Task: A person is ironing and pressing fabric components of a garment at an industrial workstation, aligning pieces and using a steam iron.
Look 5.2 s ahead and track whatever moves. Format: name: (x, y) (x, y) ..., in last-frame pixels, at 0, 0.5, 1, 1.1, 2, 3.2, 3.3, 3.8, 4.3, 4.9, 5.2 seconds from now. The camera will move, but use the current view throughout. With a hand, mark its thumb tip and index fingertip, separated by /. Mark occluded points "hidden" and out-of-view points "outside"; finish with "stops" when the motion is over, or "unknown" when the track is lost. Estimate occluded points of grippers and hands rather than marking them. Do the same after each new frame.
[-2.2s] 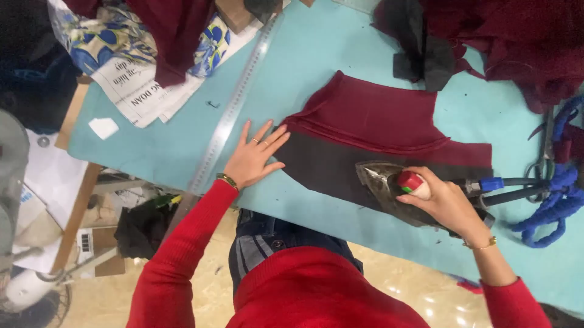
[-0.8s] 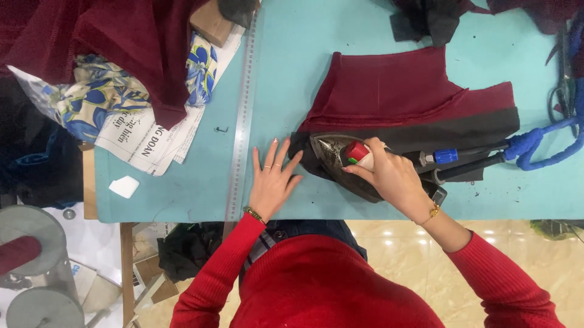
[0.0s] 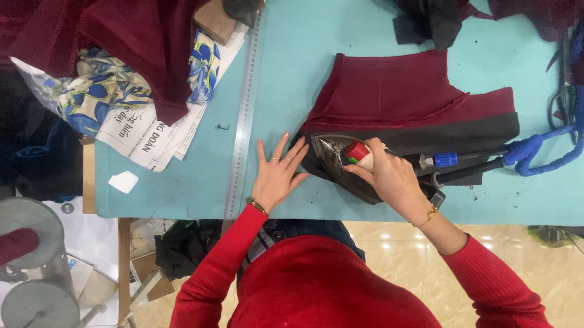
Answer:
steam iron with red handle: (365, 166) (364, 166) (368, 178) (366, 178) (356, 181) (355, 179) (360, 178) (365, 185) stops
left hand: (310, 172)/(309, 145) (310, 170)/(308, 145) (307, 167)/(302, 137) (307, 166)/(300, 136) (350, 106)/(345, 77) (295, 90)/(297, 84) (295, 96)/(297, 86) (293, 93)/(294, 86) (237, 157)/(232, 154) (259, 164)/(258, 160) (261, 162)/(258, 155)
right hand: (348, 170)/(365, 150) (348, 169)/(366, 150) (352, 189)/(366, 166) (351, 188)/(363, 166) (340, 193)/(351, 168) (341, 190)/(351, 164) (344, 193)/(353, 152) outside outside outside outside

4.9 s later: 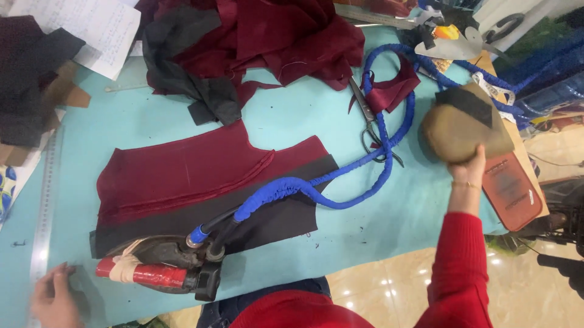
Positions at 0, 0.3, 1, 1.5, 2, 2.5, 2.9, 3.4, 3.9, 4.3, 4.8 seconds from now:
steam iron with red handle: (157, 267) (157, 267) (158, 264) (178, 262) (150, 252) (150, 247) (139, 248) (148, 256) (130, 263) (127, 263) (137, 252)
tan tailor's pressing ham: (465, 126) (472, 153) hidden hidden hidden (290, 194) stops
left hand: (61, 272)/(65, 266) (69, 268)/(66, 260) (96, 265)/(99, 246) (86, 259)/(98, 243) (83, 260)/(93, 244) (80, 254)/(86, 240) (89, 251)/(91, 239) (91, 251)/(91, 240) (73, 252)/(81, 238) (61, 252)/(73, 234) (64, 251)/(68, 233)
right hand: (480, 138)/(475, 135) (489, 185)/(497, 192) (127, 290)/(118, 252) (140, 286)/(137, 258) (100, 277)/(112, 241) (103, 269)/(113, 228) (91, 268)/(91, 228) (103, 277)/(103, 236) (78, 287)/(78, 246) (77, 285)/(70, 248) (84, 274)/(90, 235)

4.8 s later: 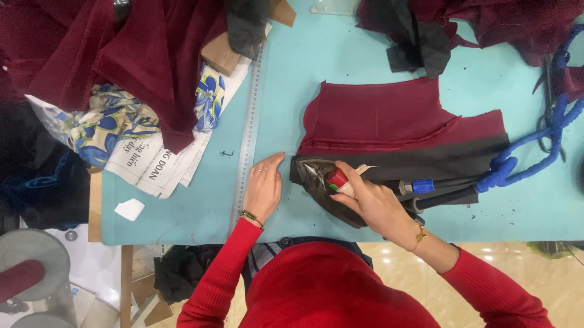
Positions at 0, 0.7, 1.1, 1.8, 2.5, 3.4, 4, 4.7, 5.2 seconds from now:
steam iron with red handle: (349, 189) (345, 188) (348, 200) (350, 191) (350, 202) (345, 187) (350, 199) (442, 214) (424, 189)
left hand: (277, 171)/(284, 156) (277, 172)/(283, 156) (278, 172)/(284, 155) (278, 172)/(283, 155) (278, 172)/(284, 156) (278, 171)/(282, 154) (277, 170)/(283, 155) (341, 201)/(341, 183) (356, 208)/(353, 182)
right hand: (334, 200)/(336, 165) (329, 200)/(326, 164) (333, 214)/(330, 179) (333, 197)/(335, 165) (334, 211)/(331, 179) (331, 191)/(331, 162) (335, 209)/(335, 179) (426, 220)/(422, 189) (405, 199)/(402, 170)

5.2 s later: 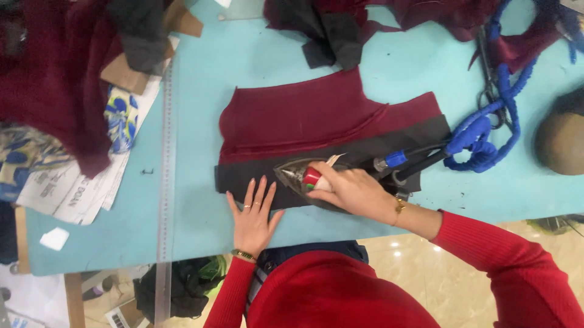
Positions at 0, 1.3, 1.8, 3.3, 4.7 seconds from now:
steam iron with red handle: (330, 184) (405, 162) (405, 161) (432, 152) (525, 203)
left hand: (283, 209)/(275, 184) (333, 200)/(325, 174) (333, 199)/(326, 173) (346, 185)/(339, 158) (377, 187)/(369, 159)
right hand: (311, 196)/(308, 167) (398, 173)/(392, 151) (401, 173)/(395, 156) (417, 163)/(415, 146) (535, 231)/(509, 213)

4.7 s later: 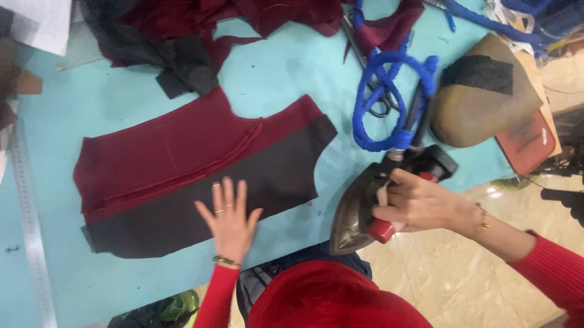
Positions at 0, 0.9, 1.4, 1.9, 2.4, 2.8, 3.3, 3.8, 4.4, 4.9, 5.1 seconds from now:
steam iron with red handle: (383, 202) (557, 153) (540, 157) (503, 167) stops
maroon garment panel with black interfacing: (205, 175) (205, 175) (205, 175) (226, 163) (207, 177) (196, 126) (218, 166) (232, 191) (229, 196) stops
left hand: (261, 208)/(243, 182) (314, 200)/(308, 171) (287, 201)/(274, 180) (112, 191)/(64, 193) (66, 193)/(80, 184) outside (103, 235)/(108, 236) (123, 269)/(129, 262) (195, 200)/(182, 176) (225, 183)/(209, 156) (199, 180)/(188, 156)
right hand: (388, 232)/(377, 213) (577, 146)/(569, 150) (552, 164)/(565, 125) (326, 102)/(333, 84) (337, 129)/(337, 125) (387, 73)/(389, 63) (342, 175)/(338, 171) (352, 205)/(349, 199) (211, 210)/(201, 182) (228, 189)/(230, 158) (253, 171)/(251, 144)

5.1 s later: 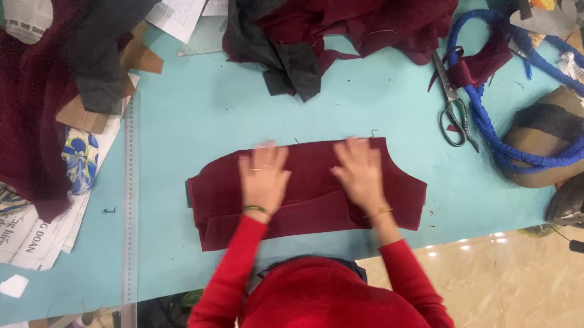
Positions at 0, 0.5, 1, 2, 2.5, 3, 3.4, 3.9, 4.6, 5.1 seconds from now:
maroon fabric piece: (26, 128) (26, 128) (26, 128) (26, 128) (26, 128) (26, 128) (26, 128) (26, 128) (19, 106) hidden
left hand: (284, 171)/(278, 147) (312, 185)/(310, 161) (200, 167)/(170, 153) (203, 174)/(183, 155) (286, 182)/(277, 155) (198, 200)/(168, 183) (269, 195)/(254, 169) (208, 202)/(185, 185) outside unknown
right hand: (333, 171)/(338, 146) (307, 181)/(308, 155) (420, 166)/(436, 151) (215, 254)/(212, 231) (337, 169)/(346, 147) (418, 173)/(437, 159) (361, 148)/(376, 127) (349, 154)/(359, 135) (359, 155)/(370, 135) (357, 151)/(368, 131)

